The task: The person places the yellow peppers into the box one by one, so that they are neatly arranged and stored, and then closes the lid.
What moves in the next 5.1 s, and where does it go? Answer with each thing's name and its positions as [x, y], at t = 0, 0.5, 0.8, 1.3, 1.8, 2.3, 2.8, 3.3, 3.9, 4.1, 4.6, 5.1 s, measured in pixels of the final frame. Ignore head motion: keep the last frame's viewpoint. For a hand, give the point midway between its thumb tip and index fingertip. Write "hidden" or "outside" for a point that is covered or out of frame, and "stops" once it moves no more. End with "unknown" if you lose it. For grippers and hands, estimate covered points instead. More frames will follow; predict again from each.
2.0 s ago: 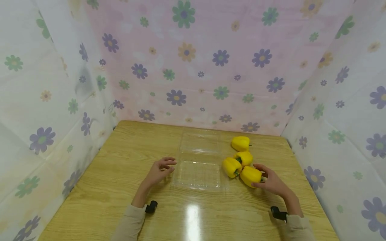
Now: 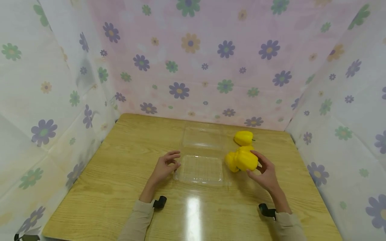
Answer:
yellow bell pepper: [247, 161] [233, 160] [225, 160] [212, 163] [207, 161] [203, 159] [200, 159] [194, 159] [192, 160] stops
right hand: [253, 161] [240, 161] [231, 161] [219, 163] [214, 162] [210, 159] [205, 158] [200, 158] stops

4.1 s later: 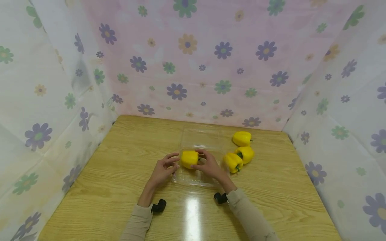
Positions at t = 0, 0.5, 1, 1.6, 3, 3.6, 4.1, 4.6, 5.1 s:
right hand: [196, 159] [195, 158] [196, 158] [208, 152] [239, 159] [238, 162] [238, 162] [240, 160] [240, 159]

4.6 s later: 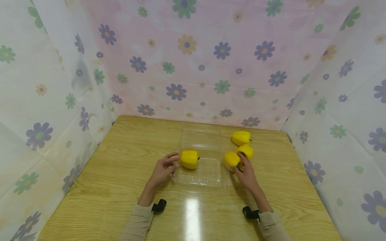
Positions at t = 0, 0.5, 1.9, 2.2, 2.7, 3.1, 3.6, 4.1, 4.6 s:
yellow bell pepper: [232, 161] [233, 162] [239, 160] [238, 159] [235, 159] [229, 158] [221, 157] [215, 157] [212, 158]
right hand: [239, 160] [240, 158] [247, 157] [248, 157] [245, 158] [240, 157] [231, 156] [225, 156] [221, 155]

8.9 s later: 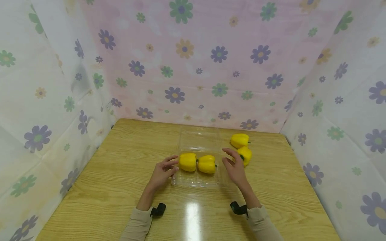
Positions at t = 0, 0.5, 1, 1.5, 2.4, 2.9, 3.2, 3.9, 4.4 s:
right hand: [227, 154] [238, 154] [249, 153] [255, 153] [252, 152] [247, 151] [245, 152] [250, 153] [245, 151]

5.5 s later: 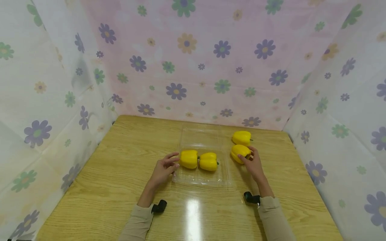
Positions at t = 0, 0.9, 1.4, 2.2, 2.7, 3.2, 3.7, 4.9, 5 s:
yellow bell pepper: [241, 154] [242, 154] [243, 152] [238, 150] [232, 151] [221, 157] [209, 161] [192, 165] [192, 165]
right hand: [248, 151] [249, 150] [251, 149] [246, 150] [241, 150] [229, 155] [218, 158] [200, 162] [199, 162]

